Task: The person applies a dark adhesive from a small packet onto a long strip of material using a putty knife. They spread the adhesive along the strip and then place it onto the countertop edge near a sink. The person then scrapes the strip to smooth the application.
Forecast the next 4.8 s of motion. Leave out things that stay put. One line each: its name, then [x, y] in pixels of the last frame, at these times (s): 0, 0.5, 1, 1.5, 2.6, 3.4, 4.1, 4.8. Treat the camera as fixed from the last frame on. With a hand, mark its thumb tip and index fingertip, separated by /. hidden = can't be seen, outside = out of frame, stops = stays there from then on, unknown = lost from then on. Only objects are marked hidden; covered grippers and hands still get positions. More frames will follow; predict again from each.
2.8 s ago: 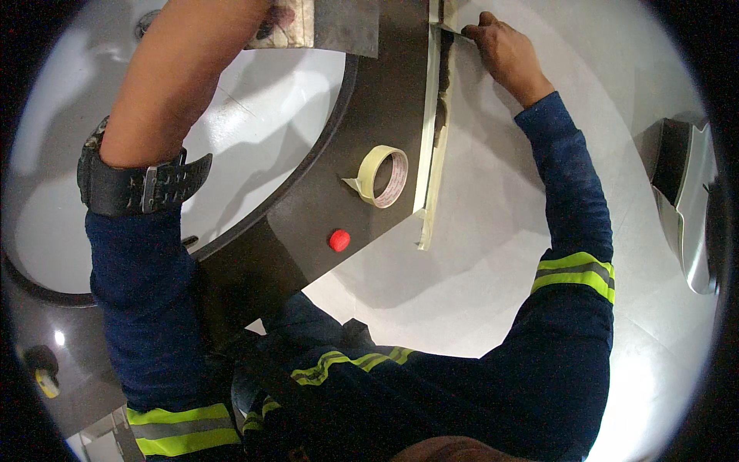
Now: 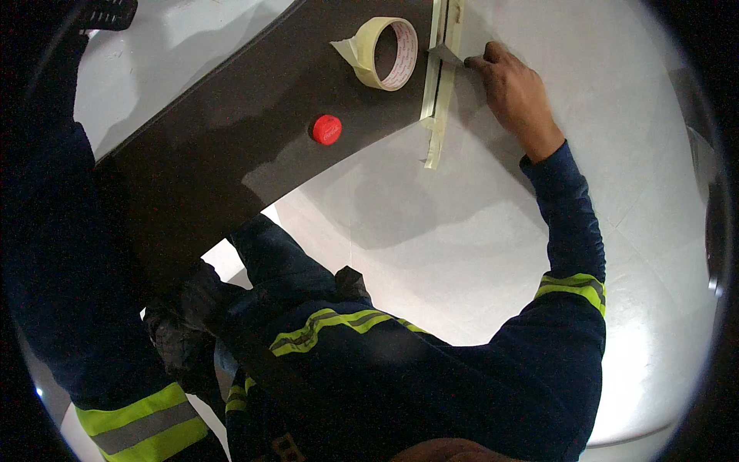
small metal putty knife: [450, 55] [446, 74] [443, 83] [467, 102] [490, 84] hidden hidden hidden
right hand: [486, 68]/[471, 57] [479, 87]/[467, 78] [469, 100]/[463, 90] [484, 122]/[482, 110] [500, 111]/[503, 92] unknown

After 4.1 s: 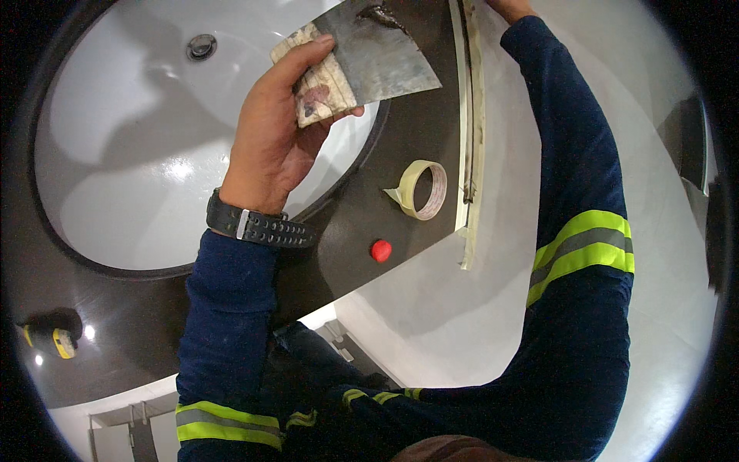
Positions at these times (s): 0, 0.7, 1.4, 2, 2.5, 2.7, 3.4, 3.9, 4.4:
wide metal scraper with taped grip: [356, 60] [352, 66] [324, 81] hidden hidden hidden hidden hidden hidden
small metal putty knife: hidden hidden hidden hidden [487, 93] [489, 105] [478, 162] [473, 182] [469, 203]
left hand: [316, 45]/[333, 40] [309, 33]/[331, 33] [313, 26]/[334, 22] [317, 24]/[338, 25] [321, 21]/[338, 22] [330, 23]/[345, 25] unknown
right hand: outside outside [497, 15]/[487, 14] [504, 57]/[495, 57] [506, 94]/[497, 92] [506, 106]/[497, 104] [501, 169]/[492, 161] [498, 193]/[488, 181] [492, 213]/[483, 203]

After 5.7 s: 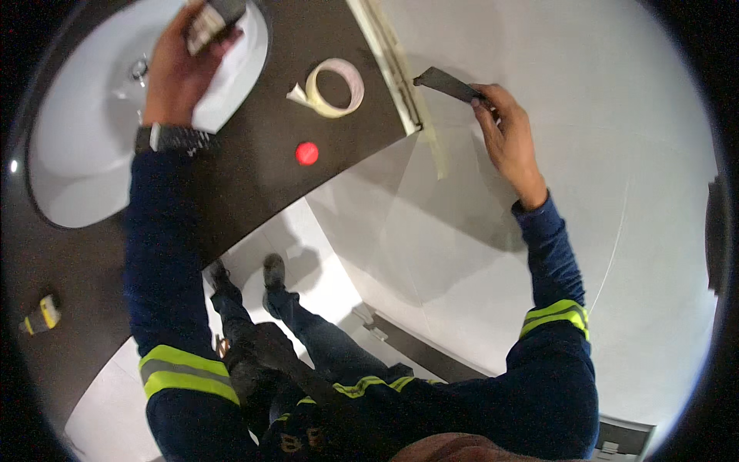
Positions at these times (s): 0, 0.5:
wide metal scraper with taped grip: [215, 18] [472, 147]
small metal putty knife: [450, 85] [524, 130]
left hand: [213, 22]/[205, 0] [440, 145]/[438, 105]
right hand: [475, 97]/[467, 83] [511, 179]/[517, 144]

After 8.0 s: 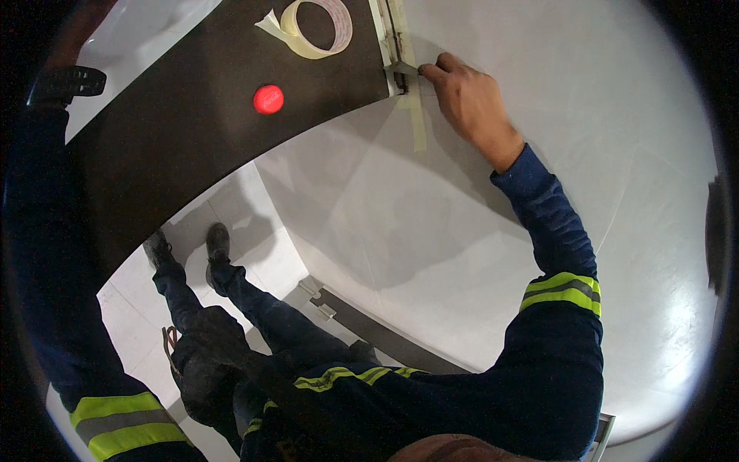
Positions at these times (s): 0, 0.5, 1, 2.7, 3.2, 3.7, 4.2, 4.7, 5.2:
small metal putty knife: [408, 69] [410, 95] [431, 78] [402, 139] [408, 112] [447, 44] outside hidden hidden
right hand: [442, 79]/[427, 69] [436, 108]/[428, 99] [459, 96]/[446, 82] [419, 153]/[416, 132] [431, 128]/[421, 113] [462, 59]/[454, 48] outside unknown

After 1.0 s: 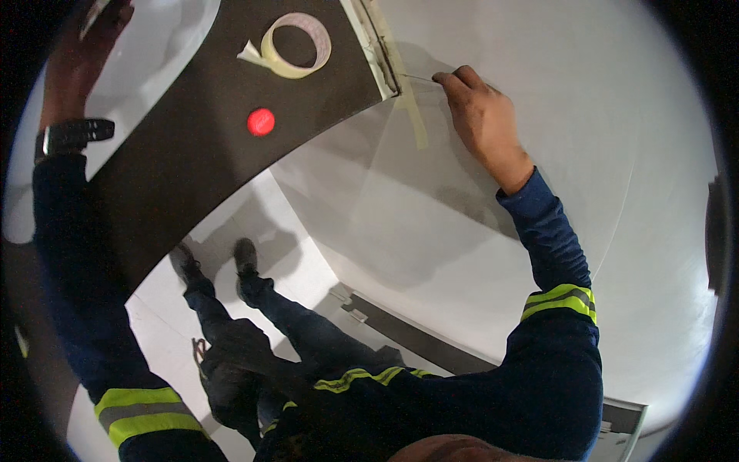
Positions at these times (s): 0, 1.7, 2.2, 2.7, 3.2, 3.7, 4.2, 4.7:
small metal putty knife: [421, 77] [403, 141] [405, 113] [429, 41] outside outside hidden hidden
right hand: [452, 91]/[438, 79] [421, 153]/[416, 133] [428, 127]/[418, 113] [445, 54]/[438, 44] outside unknown

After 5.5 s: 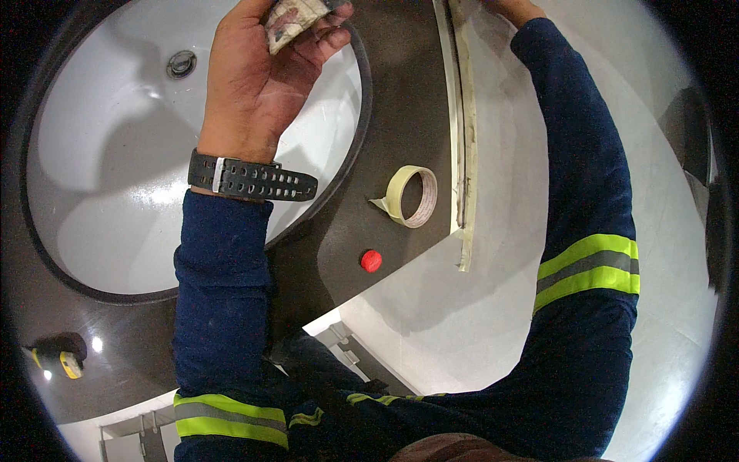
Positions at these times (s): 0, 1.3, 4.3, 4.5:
wide metal scraper with taped grip: [300, 16] [275, 30] hidden outside
small metal putty knife: hidden [460, 36] [462, 230] [465, 233]
right hand: outside [485, 43]/[483, 45] [486, 243]/[479, 232] [486, 250]/[480, 239]

